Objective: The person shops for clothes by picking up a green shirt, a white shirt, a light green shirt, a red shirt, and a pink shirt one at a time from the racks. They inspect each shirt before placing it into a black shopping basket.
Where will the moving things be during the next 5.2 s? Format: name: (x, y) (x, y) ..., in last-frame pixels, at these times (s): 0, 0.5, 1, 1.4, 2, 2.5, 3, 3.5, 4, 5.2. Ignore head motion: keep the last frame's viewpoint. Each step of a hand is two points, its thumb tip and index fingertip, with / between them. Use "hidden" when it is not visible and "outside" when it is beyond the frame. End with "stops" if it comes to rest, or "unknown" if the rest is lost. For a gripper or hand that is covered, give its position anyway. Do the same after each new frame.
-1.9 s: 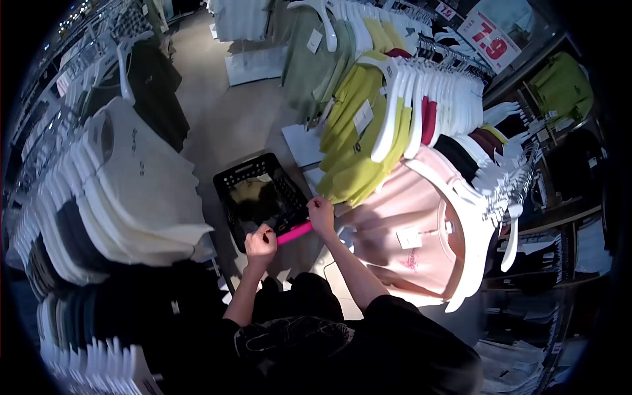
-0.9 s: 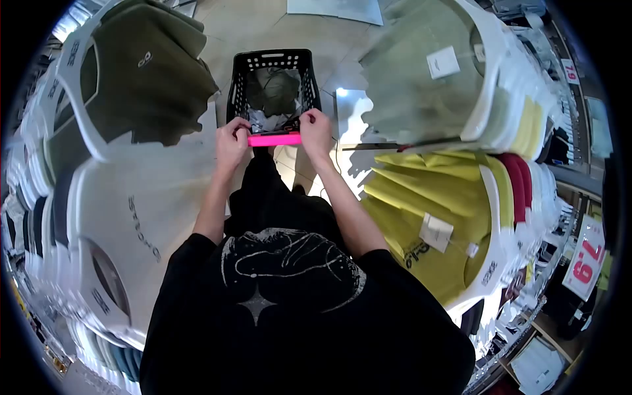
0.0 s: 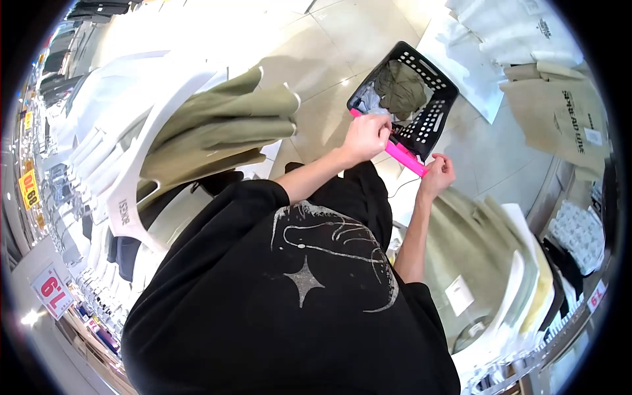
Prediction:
black shopping basket with pink handle: (405, 102) (381, 61) (349, 61) (345, 64) (347, 62) (345, 57) (331, 53) stops
olive green T-shirt with white trim: (400, 89) (400, 89) (400, 89) (400, 89) (328, 78) (337, 61) (374, 70) (351, 177) (403, 246) (391, 217)
white plastic hanger: hidden hidden hidden hidden hidden hidden hidden hidden (158, 149) (224, 237)
left hand: (383, 128)/(386, 129) (457, 103)/(447, 95) (438, 60)/(434, 49) (398, 30)/(407, 35) (395, 44)/(403, 43) (398, 37)/(399, 38) (357, 108)/(359, 93) (355, 180)/(336, 188) (398, 217)/(359, 239) (418, 239)/(392, 261)
right hand: (439, 158)/(432, 156) (475, 59)/(472, 58) (412, 5)/(411, 5) (372, 20)/(371, 17) (335, 74)/(331, 76) (341, 56)/(344, 57) outside/(389, 8) (227, 77)/(200, 59) (188, 131)/(179, 116) (335, 181)/(331, 164)

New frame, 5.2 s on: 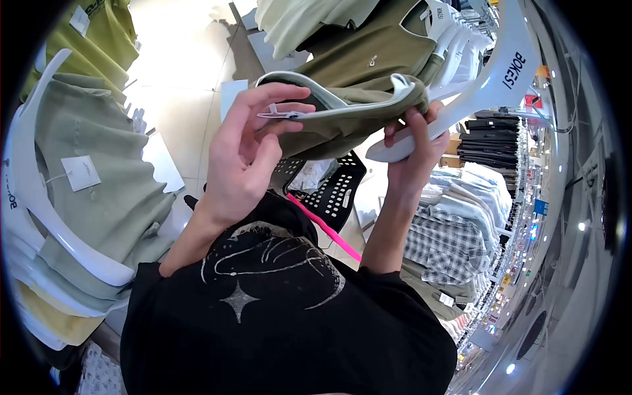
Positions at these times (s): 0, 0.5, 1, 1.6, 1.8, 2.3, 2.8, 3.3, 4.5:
olive green T-shirt with white trim: (341, 120) (374, 117) (365, 169) (361, 191) (382, 149) (343, 153) (329, 161) (328, 144) (251, 47)
white plastic hanger: (499, 74) (521, 87) (550, 164) (515, 106) (521, 92) (536, 171) (483, 155) (502, 200) (558, 142)
left hand: (273, 135)/(294, 84) (333, 136)/(327, 96) (280, 197)/(288, 185) (431, 165)/(463, 115) (428, 176)/(431, 113) (418, 177)/(410, 168) (375, 185)/(369, 179) (373, 167)/(378, 155) outside
right hand: (412, 109)/(425, 119) (463, 114)/(449, 92) (468, 190)/(450, 186) (487, 152)/(461, 145) (475, 160)/(461, 144) (450, 188)/(453, 187) (443, 168)/(436, 168) (510, 216)/(507, 179) (569, 180)/(578, 115)

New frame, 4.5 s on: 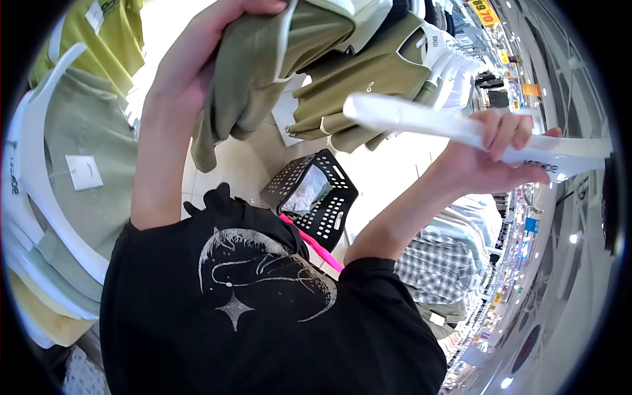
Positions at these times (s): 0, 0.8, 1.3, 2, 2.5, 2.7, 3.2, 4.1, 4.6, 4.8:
olive green T-shirt with white trim: (262, 69) (278, 115) (289, 141) (299, 165) (330, 186) (334, 198) (338, 191) (342, 168) (308, 148) (303, 145)
white plastic hanger: (538, 158) (397, 123) (389, 153) (393, 176) (402, 181) (390, 174) (390, 145) (399, 155) (378, 128) (355, 113)
left hand: (264, 2)/(288, 4) (249, 23)/(257, 23) (223, 51)/(230, 25) (228, 86)/(261, 35) (221, 84)/(251, 35) (269, 65)/(300, 33) (355, 67)/(382, 65) (321, 138)/(346, 102) (315, 101)/(309, 92) (289, 86)/(282, 76)
right hand: (550, 191)/(558, 132) (409, 134)/(384, 98) (383, 162)/(387, 144) (389, 187)/(393, 167) (394, 202)/(391, 186) (376, 185)/(378, 162) (379, 133)/(378, 123) (390, 166)/(389, 144) (384, 162)/(393, 140) (380, 165)/(385, 151)

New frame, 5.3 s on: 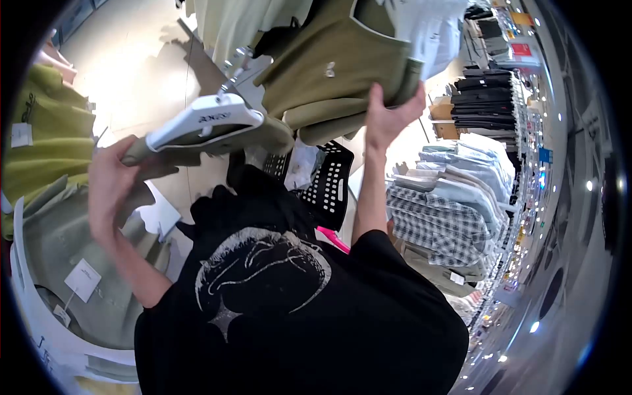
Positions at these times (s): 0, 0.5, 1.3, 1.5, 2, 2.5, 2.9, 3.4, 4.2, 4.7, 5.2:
black shopping basket with pink handle: (314, 180) (314, 180) (314, 180) (314, 180) (314, 180) (314, 180) (314, 180) (313, 188) (314, 179) (326, 156) (346, 134)
olive green T-shirt with white trim: (197, 153) (195, 86) outside outside (343, 11) (341, 22) (332, 54) (391, 103) stops
white plastic hanger: (212, 117) (196, 24) outside outside outside outside outside (393, 16) stops
left hand: (144, 160)/(136, 152) (105, 92)/(104, 80) unknown
right hand: (375, 87)/(421, 85) (405, 85)/(441, 84) (406, 83)/(443, 83) (402, 87)/(439, 85) (400, 90)/(441, 89) (394, 93)/(436, 92) (386, 138)/(417, 133) (361, 261)/(366, 257) (354, 248)/(350, 249) (362, 216)/(358, 218) (344, 138)/(341, 137)

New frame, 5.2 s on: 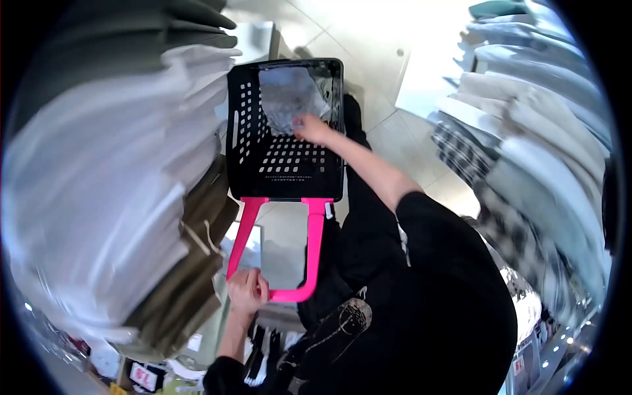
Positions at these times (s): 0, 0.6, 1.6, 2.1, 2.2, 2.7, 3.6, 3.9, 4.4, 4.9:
black shopping basket with pink handle: (286, 130) (285, 122) (255, 239) (261, 268) stops
white T-shirt with dark trim: (291, 97) (292, 96) (196, 303) outside outside outside hidden outside (188, 370) (209, 375)
left hand: (259, 276)/(258, 278) (253, 274)/(252, 269) (240, 266)/(222, 253) (183, 322)/(180, 316) (137, 363)/(130, 353) unknown
right hand: (293, 132)/(292, 128) (282, 114)/(287, 108) outside unknown

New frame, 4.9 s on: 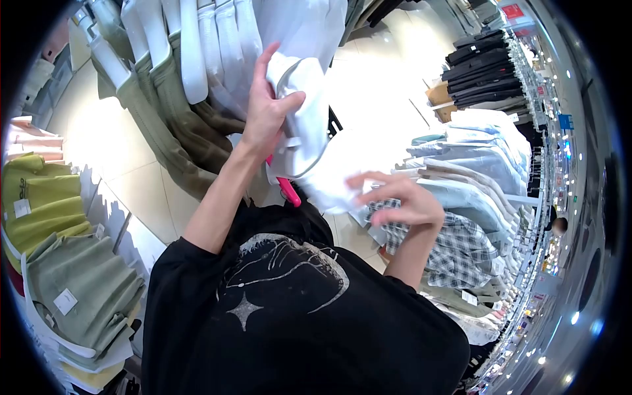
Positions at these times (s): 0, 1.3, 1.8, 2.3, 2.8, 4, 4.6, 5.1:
white T-shirt with dark trim: (314, 138) (433, 104) (378, 124) (323, 172) (321, 156) (322, 138) (355, 122) (372, 103)
white plastic hanger: (192, 44) (192, 44) (192, 44) (192, 44) outside (351, 32) (484, 138) (429, 107)
left hand: (307, 93)/(282, 45) outside (353, 89)/(356, 83) (351, 146)/(353, 132) (320, 153)/(326, 146) (311, 131)/(318, 126) (342, 101)/(360, 101) (355, 55)/(381, 41)
right hand: (371, 217)/(356, 191) (529, 123)/(523, 112) (436, 144)/(428, 129) (175, 20)/(201, 7) outside (356, 84)/(369, 67) (487, 139)/(480, 117) (432, 115)/(418, 99)

